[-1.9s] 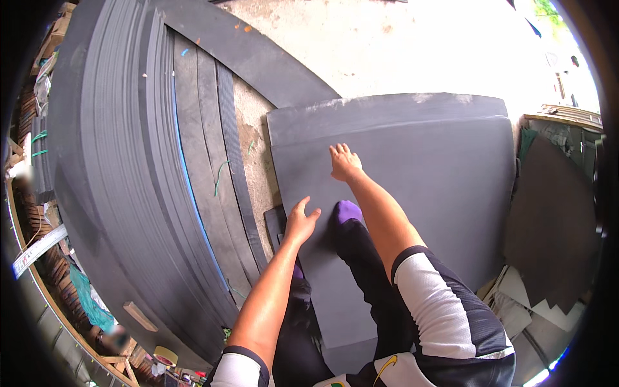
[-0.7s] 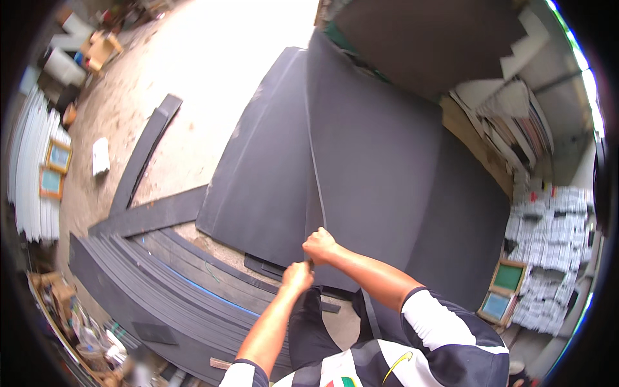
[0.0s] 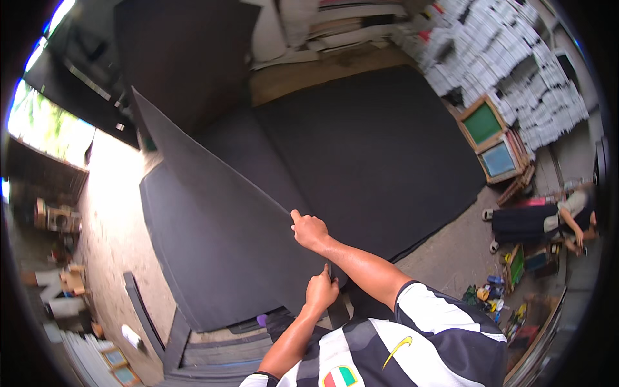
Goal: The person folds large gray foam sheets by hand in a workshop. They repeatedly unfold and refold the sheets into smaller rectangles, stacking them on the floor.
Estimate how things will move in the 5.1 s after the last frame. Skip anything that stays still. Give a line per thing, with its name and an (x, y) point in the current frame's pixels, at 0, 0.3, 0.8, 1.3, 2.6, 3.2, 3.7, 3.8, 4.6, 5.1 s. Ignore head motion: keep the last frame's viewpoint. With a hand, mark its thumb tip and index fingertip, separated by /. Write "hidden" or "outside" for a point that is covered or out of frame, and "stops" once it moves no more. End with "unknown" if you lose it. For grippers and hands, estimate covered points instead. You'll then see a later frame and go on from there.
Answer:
large dark gray foam sheet: (242, 227) (301, 165) (360, 132) (406, 107) (418, 119) (432, 113) (424, 122) (423, 121) (424, 128) (433, 103)
large black foam sheet: (372, 160) (372, 160) (372, 160) (372, 160) (372, 160) (372, 160) (372, 160) (372, 160) (372, 160) (411, 147)
left hand: (335, 279)/(324, 263) (404, 244)/(395, 233) (453, 209)/(448, 191) (476, 192)/(469, 179) (484, 170)/(475, 165) (494, 174)/(484, 168) (478, 173)/(469, 169) (476, 175)/(469, 173) (477, 176)/(470, 176) (481, 158)/(469, 149)
right hand: (294, 225)/(299, 219) (376, 180)/(380, 176) (442, 145)/(441, 138) (464, 138)/(463, 132) (448, 131)/(449, 132) (468, 139)/(467, 140) (462, 142)/(459, 144) (460, 144)/(458, 146) (443, 144)/(439, 149) (448, 152)/(448, 154)

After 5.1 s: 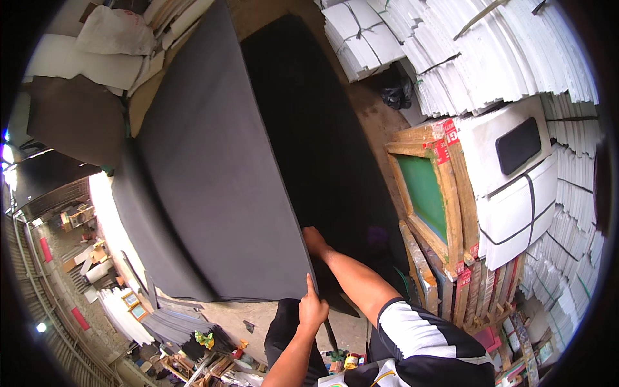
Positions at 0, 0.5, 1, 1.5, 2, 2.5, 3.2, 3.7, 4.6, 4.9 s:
large dark gray foam sheet: (218, 179) (225, 173) (232, 172) (241, 185) (253, 172) (255, 188) (255, 191) (246, 197) (204, 201) (204, 201)
large black foam sheet: (324, 155) (332, 154) (336, 180) (344, 172) (368, 175) hidden hidden hidden hidden hidden
left hand: (321, 299)/(303, 273) (341, 295)/(330, 272) (306, 268)/(300, 265) (327, 277)/(314, 260) (364, 293)/(351, 269) (363, 287)/(350, 261) (375, 299)/(365, 269) (372, 305)/(364, 295) (218, 316)/(223, 312) (216, 313)/(223, 309)
right hand: (297, 238)/(301, 237) (326, 222)/(331, 215) (352, 201)/(365, 184) (335, 205)/(344, 203) (356, 218)/(359, 213) (355, 202)/(351, 204) (380, 212)/(377, 212) (415, 209)/(417, 212) (211, 313)/(214, 306) (208, 314)/(210, 305)

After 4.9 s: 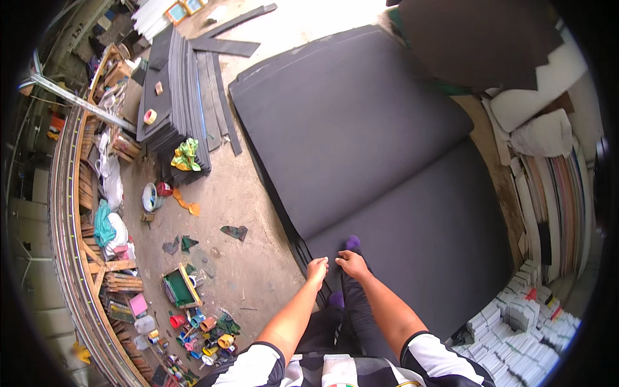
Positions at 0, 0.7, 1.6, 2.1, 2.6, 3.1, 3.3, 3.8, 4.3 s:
large dark gray foam sheet: (348, 126) (348, 126) (324, 137) (331, 125) (362, 104) (420, 148) (435, 185) (455, 261) (449, 277)
left hand: (326, 257)/(326, 259) (293, 209)/(280, 217) (306, 225)/(301, 226) (242, 142)/(255, 147) (325, 190)/(338, 161) (350, 267)/(362, 233) (351, 293)/(372, 264) (362, 323)/(391, 315) (362, 326)/(386, 318)
right hand: (336, 261)/(341, 254) (319, 219)/(329, 206) (267, 181)/(276, 158) (297, 194)/(298, 174) (316, 105)/(360, 87) (523, 243)/(520, 243) (510, 332)/(510, 328) outside outside

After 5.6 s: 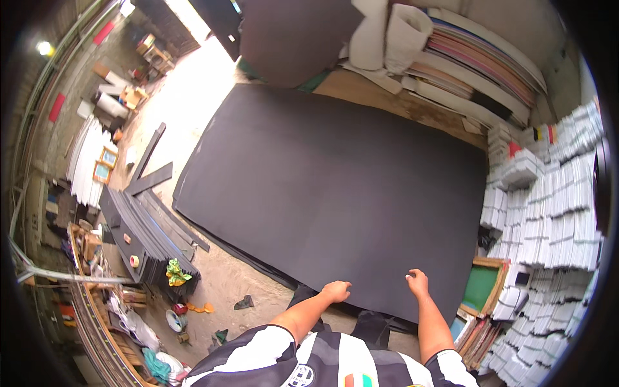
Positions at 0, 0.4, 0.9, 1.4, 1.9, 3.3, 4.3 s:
left hand: (347, 293)/(349, 284) (273, 252)/(274, 245) (243, 210)/(244, 208) (218, 169)/(220, 170) (204, 151)/(207, 153) (231, 87)/(231, 90) (240, 82)/(239, 85)
right hand: (406, 276)/(411, 271) (317, 219)/(322, 212) (269, 182)/(273, 178) (242, 137)/(246, 135) (226, 115)/(231, 114) (254, 84)/(258, 85) (277, 89)/(279, 92)

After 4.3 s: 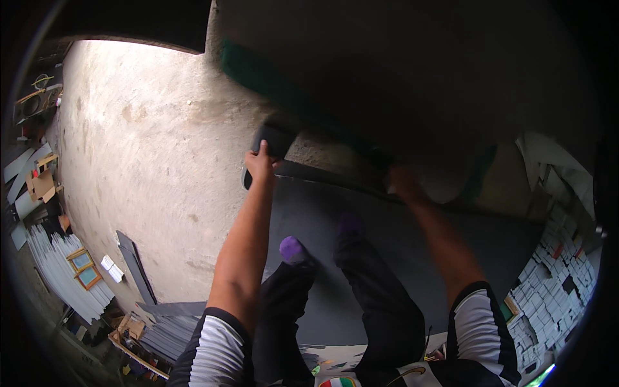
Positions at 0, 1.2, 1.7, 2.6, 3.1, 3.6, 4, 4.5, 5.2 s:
pair of black slide sandals: (271, 145) (242, 142) (242, 142) hidden hidden hidden hidden hidden hidden
left hand: (265, 141)/(262, 150) (253, 225)/(258, 225) (198, 240)/(214, 229) unknown
right hand: (394, 178)/(394, 178) (327, 194)/(312, 181) (306, 260)/(294, 225) unknown

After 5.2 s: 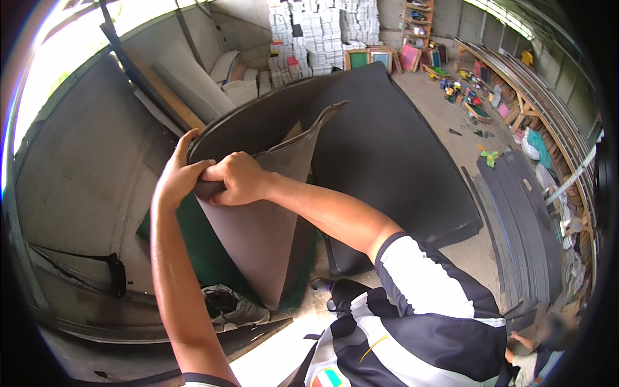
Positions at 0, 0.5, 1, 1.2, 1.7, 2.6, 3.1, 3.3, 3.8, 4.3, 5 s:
bunch of brown foam sheets: (266, 193) (281, 202) (289, 207) (297, 214) (335, 225) (340, 218) (355, 231) (356, 231) (359, 218) (364, 214) (369, 244)
left hand: (209, 160)/(196, 130) (238, 155)/(223, 159) (283, 158)/(266, 168) (316, 166)/(299, 182) (388, 184)/(376, 167) (414, 209)/(414, 190) (448, 246)/(450, 231) (455, 233)/(443, 225) (448, 188)/(435, 171) (446, 203)/(436, 193) (465, 259)/(456, 248)
right hand: (216, 200)/(204, 182) (270, 207)/(272, 184) (365, 209)/(371, 192) (386, 211)/(388, 194) (411, 209)/(412, 192) (438, 202)/(424, 212) (430, 202)/(430, 199) (432, 196)/(432, 185) (440, 222)/(437, 205) (451, 233)/(444, 219) (446, 198)/(440, 195)

